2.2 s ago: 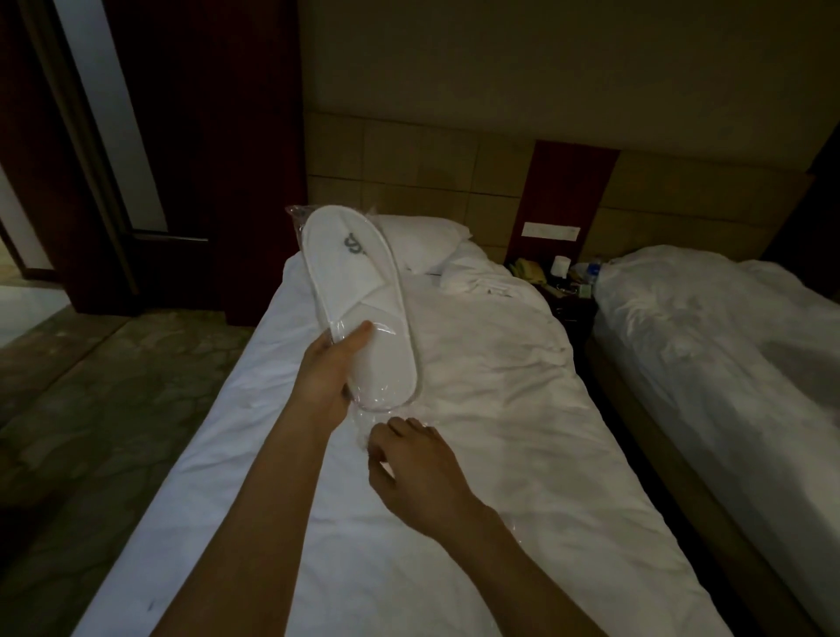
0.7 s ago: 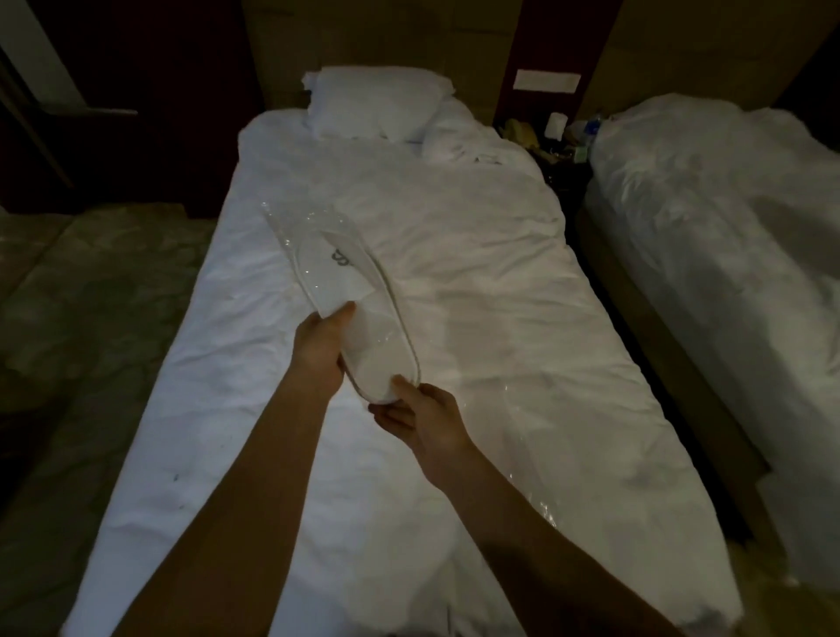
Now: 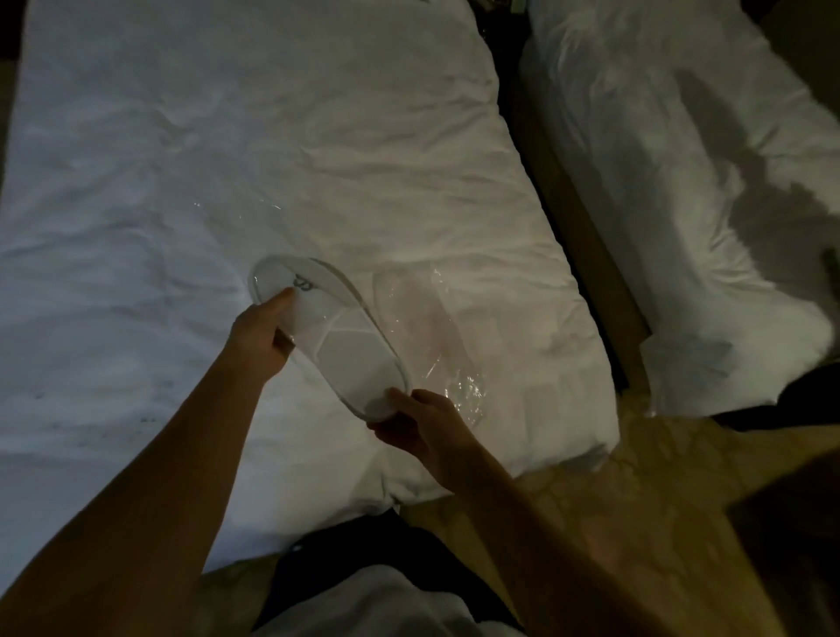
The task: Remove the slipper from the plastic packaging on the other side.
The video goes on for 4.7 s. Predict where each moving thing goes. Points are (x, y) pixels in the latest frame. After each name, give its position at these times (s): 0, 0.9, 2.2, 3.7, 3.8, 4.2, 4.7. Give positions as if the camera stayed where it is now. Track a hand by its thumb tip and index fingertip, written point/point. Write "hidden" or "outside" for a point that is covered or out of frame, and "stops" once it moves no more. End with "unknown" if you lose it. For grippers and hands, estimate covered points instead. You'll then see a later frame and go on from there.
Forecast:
white slipper with logo: (333, 336) (437, 380) (367, 320) hidden outside outside outside
white slipper with logo: hidden (402, 392) (330, 330) outside outside outside outside
clear plastic slipper bag: (260, 256) (287, 310) (368, 399) (368, 399) (368, 399) (368, 399) hidden
left hand: (294, 292)/(289, 296) (312, 349)/(318, 342) (327, 316)/(372, 320) outside outside outside outside
right hand: (387, 392)/(381, 406) (512, 453)/(490, 453) (427, 401)/(419, 396) unknown

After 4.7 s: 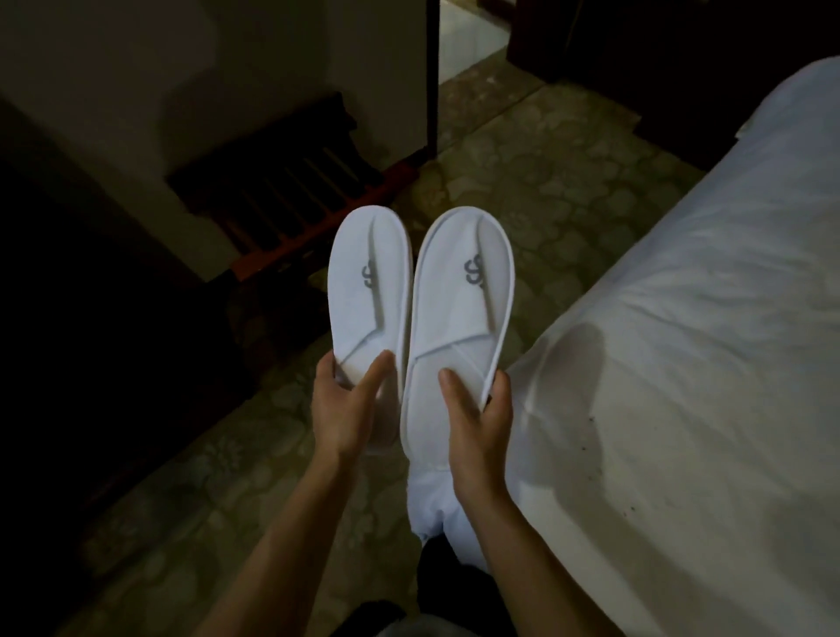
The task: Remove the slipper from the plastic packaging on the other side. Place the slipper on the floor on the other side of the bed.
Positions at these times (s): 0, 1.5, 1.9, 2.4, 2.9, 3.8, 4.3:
white slipper with logo: (457, 334) (331, 233) (315, 268) (328, 306) (368, 263) (376, 306) (385, 347)
white slipper with logo: (370, 326) (323, 191) (330, 226) (366, 294) (399, 285) (417, 349) (412, 382)
left hand: (385, 357)/(348, 344) (293, 232)/(314, 206) (302, 241)/(329, 223) (325, 247)/(353, 213) (360, 267)/(368, 269) (368, 310)/(376, 288) (381, 349)/(391, 331)
right hand: (445, 374)/(471, 360) (373, 196)/(454, 205) (331, 233)/(368, 185) (321, 279)/(351, 271) (378, 254)/(390, 266) (431, 353)/(436, 346) (424, 378)/(439, 375)

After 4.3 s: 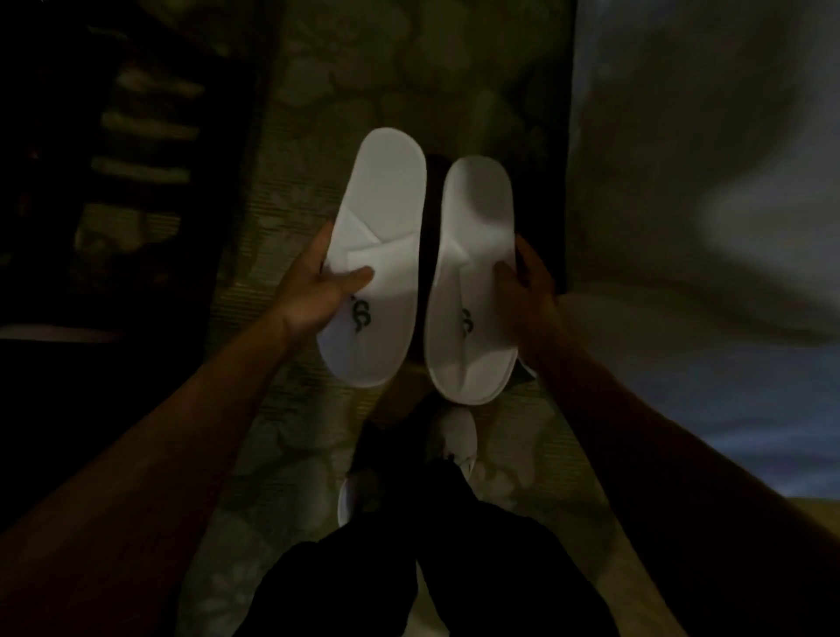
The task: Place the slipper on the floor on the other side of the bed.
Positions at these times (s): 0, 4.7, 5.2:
white slipper with logo: (375, 257) (465, 295) (463, 297)
white slipper with logo: (471, 280) (510, 302) (511, 302)
left hand: (374, 267)/(355, 215) (464, 316)/(470, 292) (461, 329)/(469, 293)
right hand: (498, 256)/(509, 229) (506, 316)/(521, 291) (508, 327)/(521, 301)

